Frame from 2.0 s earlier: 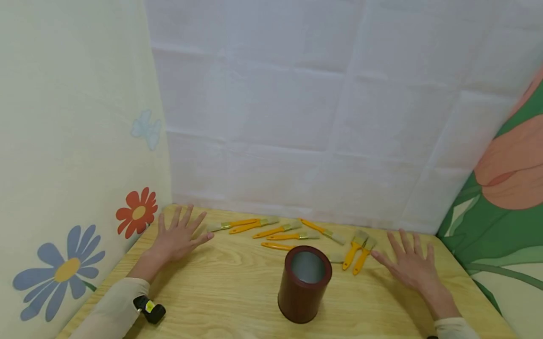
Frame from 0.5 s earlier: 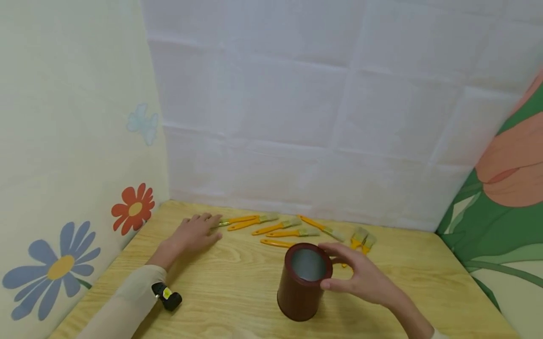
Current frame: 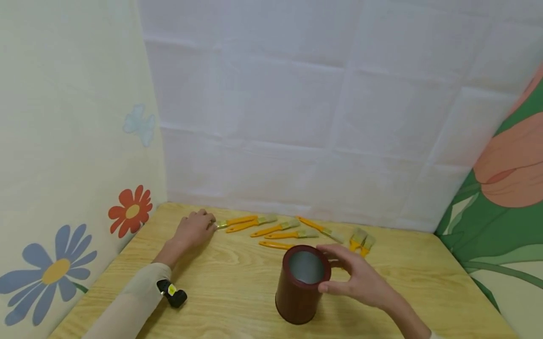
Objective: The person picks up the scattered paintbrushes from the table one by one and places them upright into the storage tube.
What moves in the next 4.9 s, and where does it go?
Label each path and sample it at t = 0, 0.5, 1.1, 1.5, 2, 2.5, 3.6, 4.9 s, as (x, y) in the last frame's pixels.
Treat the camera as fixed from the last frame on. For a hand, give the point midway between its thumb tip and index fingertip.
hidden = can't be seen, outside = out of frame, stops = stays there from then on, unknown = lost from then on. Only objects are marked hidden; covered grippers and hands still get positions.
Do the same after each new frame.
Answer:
dark red storage tube: (301, 284) (301, 285) (301, 284) (299, 274) (294, 263) stops
yellow-handled paintbrush: (232, 221) (228, 221) (220, 206) (229, 196) (254, 203) (285, 231) (312, 253) (312, 253)
yellow-handled paintbrush: (251, 223) (251, 223) (251, 223) (251, 223) (251, 223) hidden hidden (264, 222)
left hand: (206, 224) (203, 222) (205, 198) (212, 186) (234, 193) (271, 211) (277, 217) (251, 225)
right hand: (308, 264) (307, 264) (307, 264) (305, 256) (298, 246) stops

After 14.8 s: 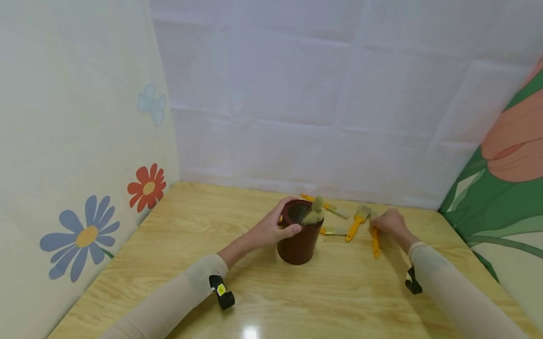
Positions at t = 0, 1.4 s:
yellow-handled paintbrush: (375, 235) (341, 181)
right hand: (366, 228) (341, 173)

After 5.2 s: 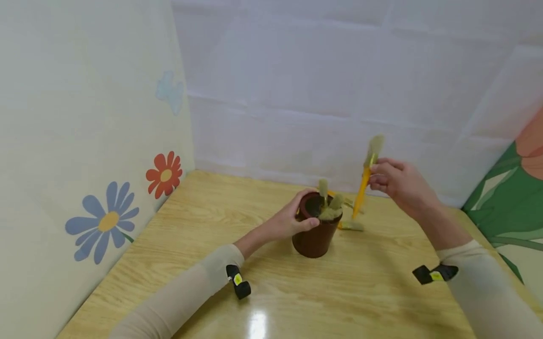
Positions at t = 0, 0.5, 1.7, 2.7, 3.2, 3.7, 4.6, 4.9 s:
yellow-handled paintbrush: (367, 174) (328, 183) (322, 201) hidden hidden hidden hidden hidden
yellow-handled paintbrush: (346, 202) (346, 202) (346, 202) (346, 202) (346, 202) (346, 202) (353, 185) (364, 171)
right hand: (359, 165) (319, 185) (309, 211) (337, 184) (342, 194) (345, 209) (359, 176) (370, 155)

